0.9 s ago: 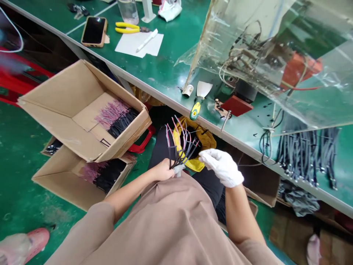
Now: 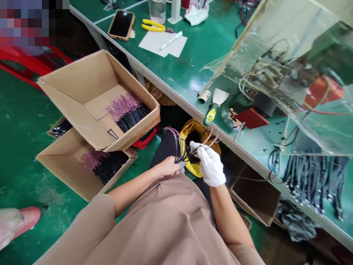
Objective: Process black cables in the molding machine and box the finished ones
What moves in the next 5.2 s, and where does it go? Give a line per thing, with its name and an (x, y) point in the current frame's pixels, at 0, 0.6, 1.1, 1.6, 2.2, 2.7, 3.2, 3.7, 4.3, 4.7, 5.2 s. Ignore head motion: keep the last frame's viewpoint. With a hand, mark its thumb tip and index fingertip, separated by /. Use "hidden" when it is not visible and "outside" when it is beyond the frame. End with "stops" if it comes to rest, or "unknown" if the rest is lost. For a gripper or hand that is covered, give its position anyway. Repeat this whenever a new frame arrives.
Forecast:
bunch of black cables with pink wire ends: (179, 149) (107, 84) hidden hidden hidden hidden hidden hidden hidden hidden hidden
pair of black cables with pink wire ends: (202, 148) (196, 147) (207, 153) (208, 154) (204, 160) (203, 159) stops
left hand: (183, 166)/(180, 170) (130, 105)/(133, 111) (184, 143)/(183, 135) (193, 141)/(196, 138) (188, 142)/(196, 144) (190, 137)/(193, 142) (190, 136)/(195, 140) (189, 140)/(199, 140) (190, 137)/(195, 140) (188, 141)/(198, 141) (189, 137)/(195, 141)
right hand: (199, 148)/(194, 144) (192, 149)/(191, 144) (211, 145)/(205, 145) (212, 148)/(205, 148) (203, 151)/(198, 153) stops

